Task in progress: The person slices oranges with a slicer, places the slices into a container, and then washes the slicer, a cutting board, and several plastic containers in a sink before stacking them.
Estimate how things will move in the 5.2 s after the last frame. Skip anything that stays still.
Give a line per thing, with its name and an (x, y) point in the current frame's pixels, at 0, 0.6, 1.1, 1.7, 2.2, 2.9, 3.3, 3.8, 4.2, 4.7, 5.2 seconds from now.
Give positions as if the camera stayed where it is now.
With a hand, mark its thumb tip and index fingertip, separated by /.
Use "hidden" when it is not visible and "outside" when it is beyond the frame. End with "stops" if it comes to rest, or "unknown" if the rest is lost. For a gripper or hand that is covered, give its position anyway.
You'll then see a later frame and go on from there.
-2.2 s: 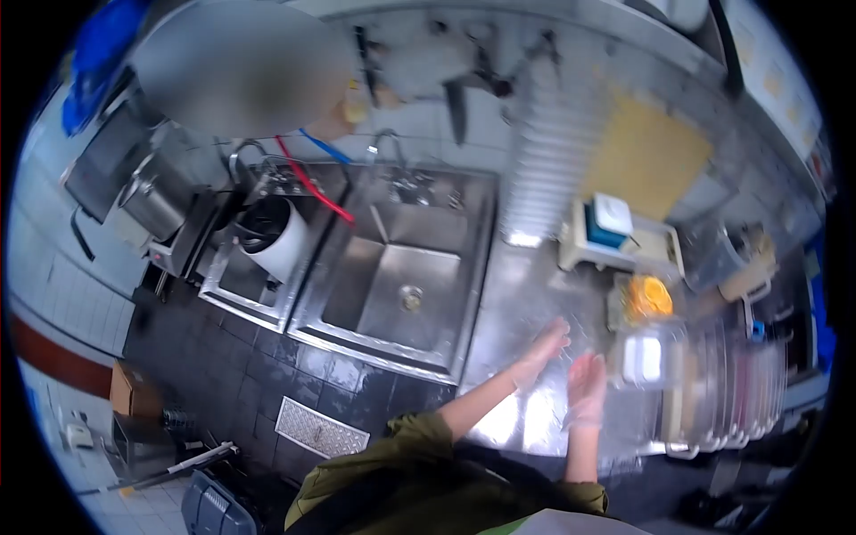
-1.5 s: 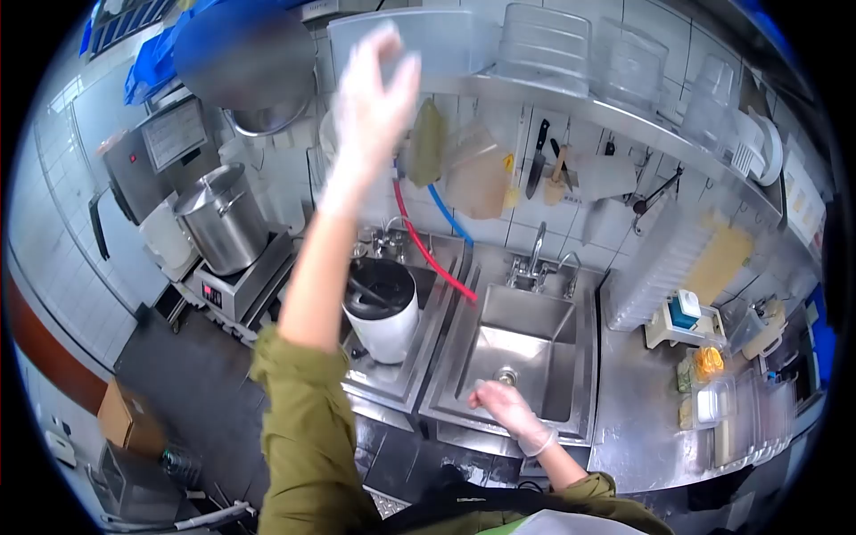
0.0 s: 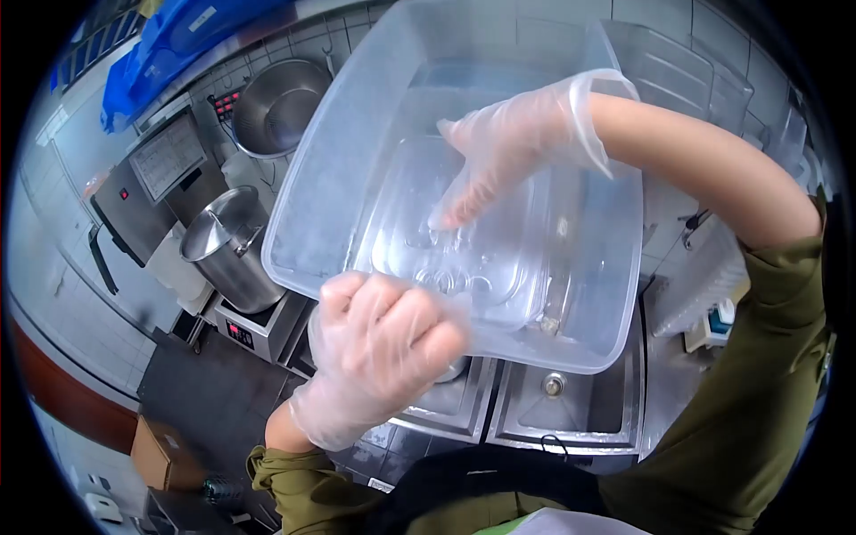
large translucent plastic bin: (455, 187) (468, 171) (486, 174) (500, 157) (511, 103) (519, 62) (502, 49) (502, 49) hidden hidden hidden
clear plastic lid: (455, 230) (469, 190) (464, 196) (483, 172) (675, 213) (771, 254) (634, 391) (681, 460) (760, 397) (746, 354) (743, 361)
clear plastic lid: (455, 238) (476, 195) (476, 201) (495, 179) (671, 229) (771, 277) (650, 415) (699, 476) (756, 488) (771, 465) (771, 431)
left hand: (433, 333)/(441, 332) (428, 286)/(442, 282) (441, 275)/(459, 275) (489, 274)/(484, 259) unknown
right hand: (460, 231)/(470, 137) (474, 133)/(474, 136) (489, 148)/(494, 127) (580, 70)/(526, 64) unknown

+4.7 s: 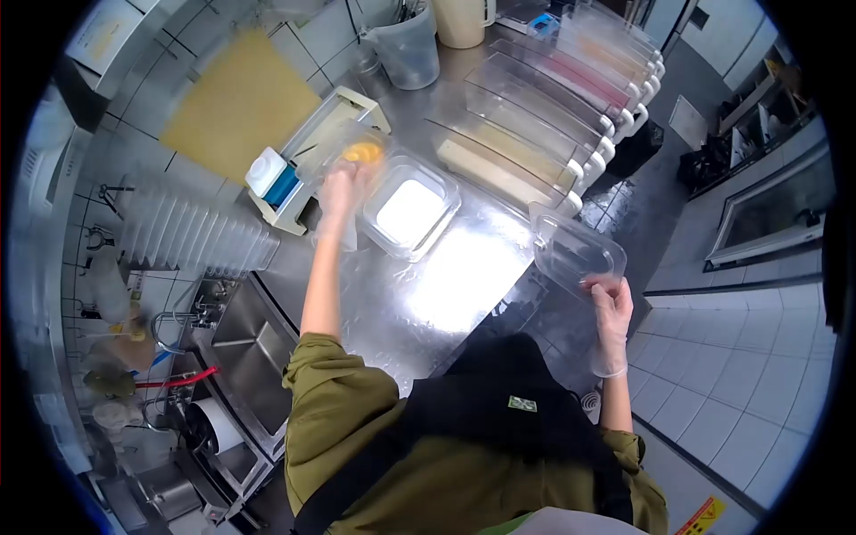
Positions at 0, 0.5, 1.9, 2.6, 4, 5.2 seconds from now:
clear plastic lid: (576, 251) (457, 237) hidden (377, 214) stops
stack of clear plastic containers: (163, 227) (163, 227) (163, 227) (177, 222) (291, 300) (275, 304)
clear plastic container: hidden hidden hidden (167, 188) (298, 279) (205, 342)
left hand: (360, 170)/(359, 170) (398, 215)/(408, 218) (132, 260)/(164, 241) (153, 267)/(174, 248) (276, 337)/(292, 323) (201, 348)/(212, 338)
right hand: (594, 288)/(594, 285) (514, 221)/(505, 221) (171, 176)/(187, 176) (191, 193)/(206, 199) (338, 290)/(340, 283) (195, 352)/(201, 353)

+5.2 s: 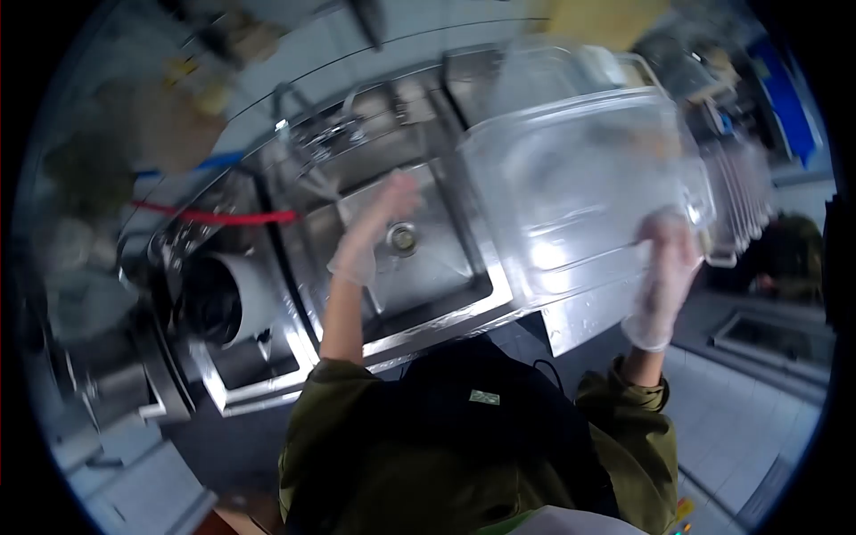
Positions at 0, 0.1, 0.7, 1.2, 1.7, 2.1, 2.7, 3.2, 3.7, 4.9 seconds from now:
clear plastic container: (582, 194) (439, 203) (372, 215) (409, 219) (428, 232) (466, 252) (632, 317) (598, 296) (606, 295) (606, 295)
clear plastic container: hidden (618, 196) (618, 196) (618, 196) (639, 193) (387, 229) (363, 188) (365, 211) (346, 242) (617, 296)
left hand: (389, 177)/(396, 172) (344, 205)/(379, 202) (330, 220)/(327, 228) (583, 176)/(554, 179) (627, 187)/(616, 179) (315, 238)/(322, 232) (341, 205)/(347, 208) (347, 240)/(347, 242) (338, 289)/(335, 294) (619, 276)/(612, 274)
right hand: (654, 219)/(644, 222) (525, 205)/(525, 208) (400, 218)/(402, 221) (429, 277)/(428, 273) (449, 274)/(440, 260) (487, 272)/(492, 278) (653, 359)/(647, 358) (623, 329)/(618, 330) (563, 337)/(552, 344) (634, 349)/(617, 341)

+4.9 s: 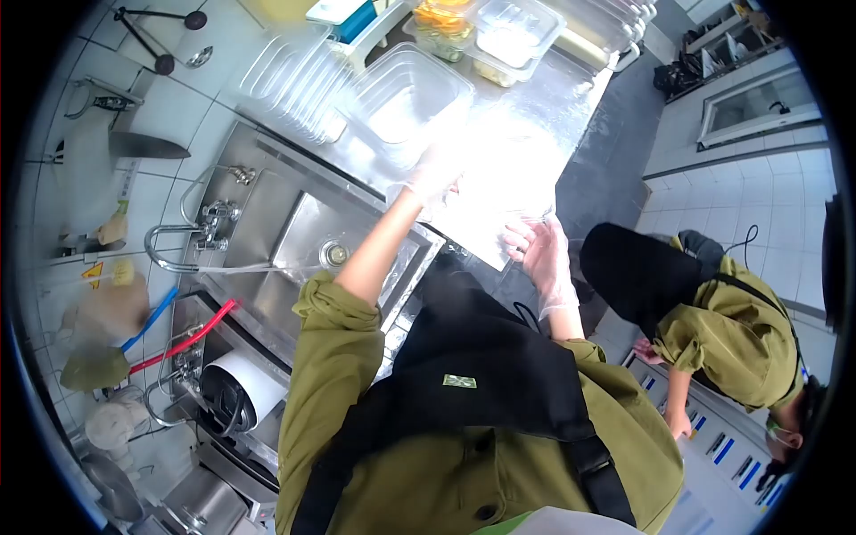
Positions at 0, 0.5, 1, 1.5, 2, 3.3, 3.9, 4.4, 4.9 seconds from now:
clear plastic container: (409, 96) (392, 95) (346, 73) (273, 256) (251, 256) (270, 284) (507, 162) stops
clear plastic container: hidden hidden hidden (385, 107) (385, 107) (385, 100) (422, 39) (251, 249) (260, 279)
left hand: (469, 158)/(465, 161) (357, 122)/(334, 146) (278, 134)/(270, 115) (260, 285)/(263, 285) (252, 286)/(241, 286) (257, 322)/(235, 302) (464, 176)/(451, 150) (372, 242)/(374, 235) (250, 350)/(257, 344)
right hand: (550, 214)/(524, 219) (530, 222)/(513, 231) (500, 230)/(488, 240) (471, 237)/(462, 250) (463, 243)/(451, 256) (421, 92)/(428, 85) (494, 22)/(492, 19) (261, 231)/(260, 223) (260, 255)/(257, 254)

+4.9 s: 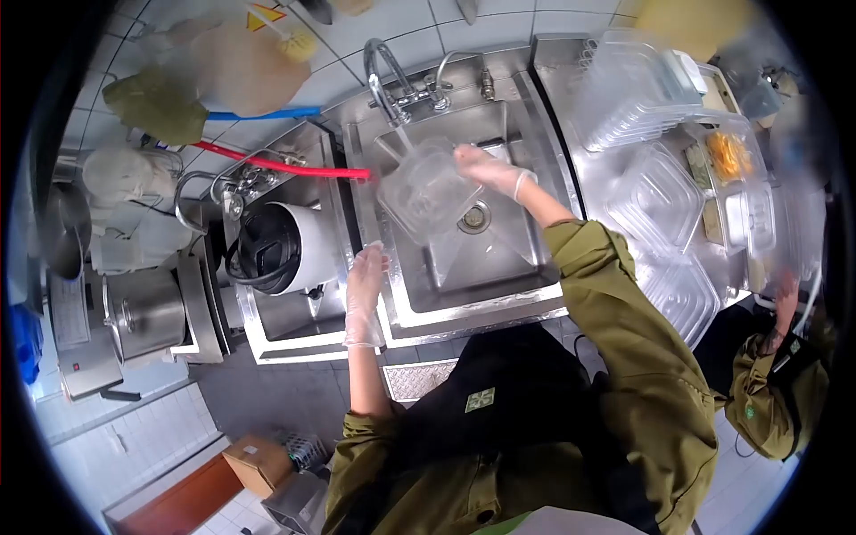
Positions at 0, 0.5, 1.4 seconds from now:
clear plastic container: (428, 187) (480, 193) (592, 233)
clear plastic container: (661, 195) (661, 195) (444, 192)
left hand: (378, 248)/(381, 245) (630, 179)/(614, 154) (385, 204)/(387, 209)
right hand: (459, 173)/(454, 168) (493, 232)/(483, 210) (628, 262)/(629, 252)

